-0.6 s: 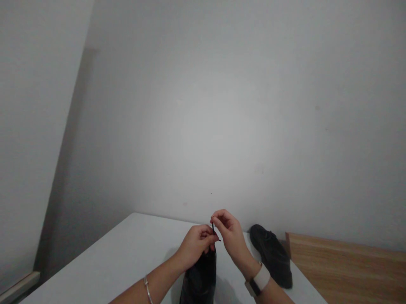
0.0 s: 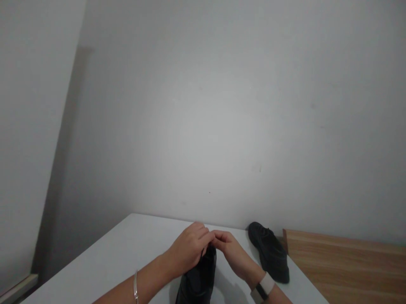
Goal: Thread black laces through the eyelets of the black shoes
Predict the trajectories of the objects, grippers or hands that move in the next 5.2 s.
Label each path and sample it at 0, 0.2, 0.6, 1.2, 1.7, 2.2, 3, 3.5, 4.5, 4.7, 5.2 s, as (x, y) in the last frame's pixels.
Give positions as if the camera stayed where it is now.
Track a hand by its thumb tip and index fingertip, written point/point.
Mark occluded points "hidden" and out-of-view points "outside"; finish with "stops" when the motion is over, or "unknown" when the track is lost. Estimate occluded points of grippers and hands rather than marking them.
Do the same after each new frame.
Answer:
black shoe: (198, 279) (197, 276) (198, 274) (198, 278) (197, 280) (199, 282) (201, 279) (207, 270) (248, 248) (252, 251) (260, 255)
black shoelace: (210, 243) (208, 240) (205, 250) (208, 244) (211, 254) (210, 252) (208, 249) (212, 251) (249, 233) (253, 234) (256, 235)
left hand: (206, 243)/(213, 246) (208, 242)/(210, 242) (197, 252)/(192, 255) (214, 245)/(212, 249) (210, 251)/(211, 252) (206, 251)/(214, 253) (202, 248)/(200, 247) (198, 231)/(195, 230) (201, 247)/(203, 248) (201, 248)/(204, 248) (203, 236)/(203, 237)
right hand: (208, 236)/(205, 247) (210, 238)/(208, 243) (223, 240)/(224, 246) (210, 235)/(208, 238) (216, 258)/(215, 264) (210, 243)/(207, 249) (218, 246)/(214, 246) outside/(208, 296) (259, 258)/(253, 246) (264, 258)/(258, 249) (231, 237)/(228, 224)

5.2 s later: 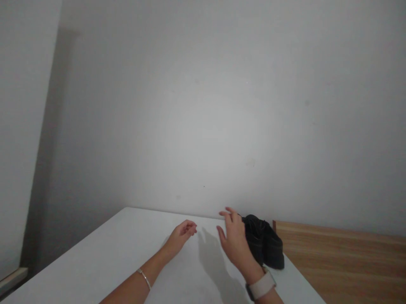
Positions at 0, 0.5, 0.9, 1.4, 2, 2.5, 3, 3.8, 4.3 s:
left hand: (197, 228)/(197, 229) (194, 241)/(203, 239) (194, 239)/(206, 235) (193, 240)/(204, 232) (196, 239)/(206, 230) stops
right hand: (224, 228)/(222, 216) (178, 262)/(175, 234) (180, 257)/(174, 236) (177, 254)/(173, 237) (186, 253)/(174, 239) (187, 254)/(175, 239) (187, 255)/(175, 239) (185, 252)/(175, 241) (188, 253)/(175, 241)

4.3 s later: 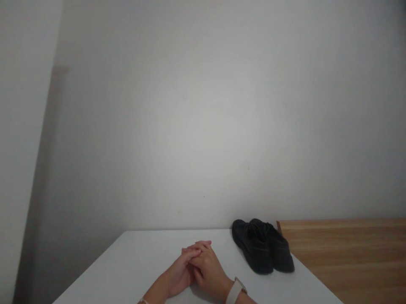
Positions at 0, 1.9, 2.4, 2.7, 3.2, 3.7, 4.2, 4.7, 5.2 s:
black shoe: (252, 247) (252, 247) (228, 250) (215, 251) (198, 253) (199, 255) (199, 265) (201, 274) (199, 276)
black shoelace: (252, 231) hidden hidden hidden (201, 242) (203, 242) (203, 244) (210, 241) (205, 249)
right hand: (194, 270)/(179, 259) (234, 236)/(226, 226) unknown

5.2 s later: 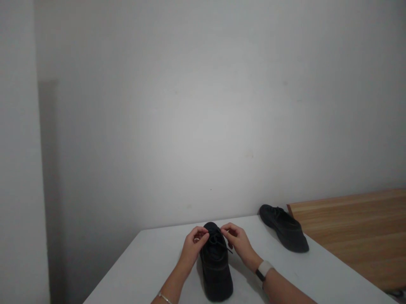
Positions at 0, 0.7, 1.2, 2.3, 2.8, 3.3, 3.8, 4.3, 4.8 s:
left hand: (209, 233)/(208, 233) (207, 230)/(205, 233) (206, 233)/(201, 230) (196, 227)/(193, 226) (204, 236)/(202, 236) (207, 235)/(205, 238) (206, 238)/(204, 231) (204, 232)/(203, 234) (206, 235)/(204, 238)
right hand: (220, 229)/(220, 232) (222, 226)/(224, 232) (225, 228)/(226, 225) (229, 226)/(227, 226) (222, 233)/(223, 235) (221, 232)/(223, 235) (223, 231)/(224, 229) (225, 230)/(227, 225) (222, 234)/(223, 230)

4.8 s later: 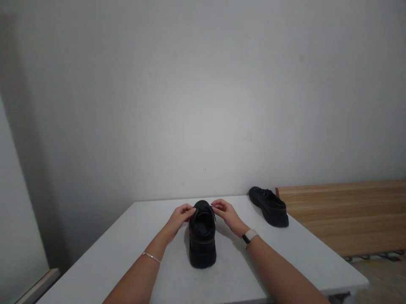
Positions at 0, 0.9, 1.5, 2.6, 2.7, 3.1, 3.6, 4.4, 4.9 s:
black shoelace: (205, 210) (212, 205) (198, 208) (203, 211) (203, 211) (205, 212) stops
left hand: (196, 209)/(194, 211) (194, 207)/(192, 211) (180, 199)/(181, 201) (196, 210)/(195, 214) (196, 210)/(195, 215) (197, 209)/(194, 215) (198, 215)/(197, 216) (189, 205)/(189, 209) (197, 214)/(193, 218)
right hand: (211, 208)/(213, 206) (224, 199)/(226, 201) (212, 208)/(212, 207) (210, 206)/(210, 209) (210, 206)/(210, 209) (211, 205)/(214, 205) (214, 206)/(216, 201) (216, 203)/(216, 207) (216, 206)/(218, 210)

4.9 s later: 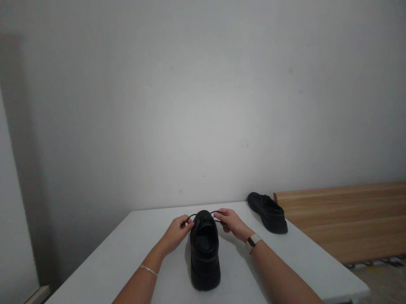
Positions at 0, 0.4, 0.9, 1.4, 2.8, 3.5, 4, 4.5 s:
black shoelace: (205, 218) (205, 218) (205, 217) (205, 220) (204, 218) (208, 213) (217, 211) (198, 210)
left hand: (196, 222)/(192, 227) (192, 218)/(189, 225) (179, 207)/(180, 217) (197, 221)/(198, 222) (196, 215)/(195, 217) (192, 213)/(192, 218) (195, 220)/(190, 227) (176, 204)/(175, 210)
right hand: (215, 214)/(217, 218) (217, 216)/(220, 219) (229, 199)/(227, 207) (213, 215)/(213, 218) (212, 214)/(213, 217) (221, 211)/(221, 210) (227, 202)/(227, 208) (217, 214)/(219, 218)

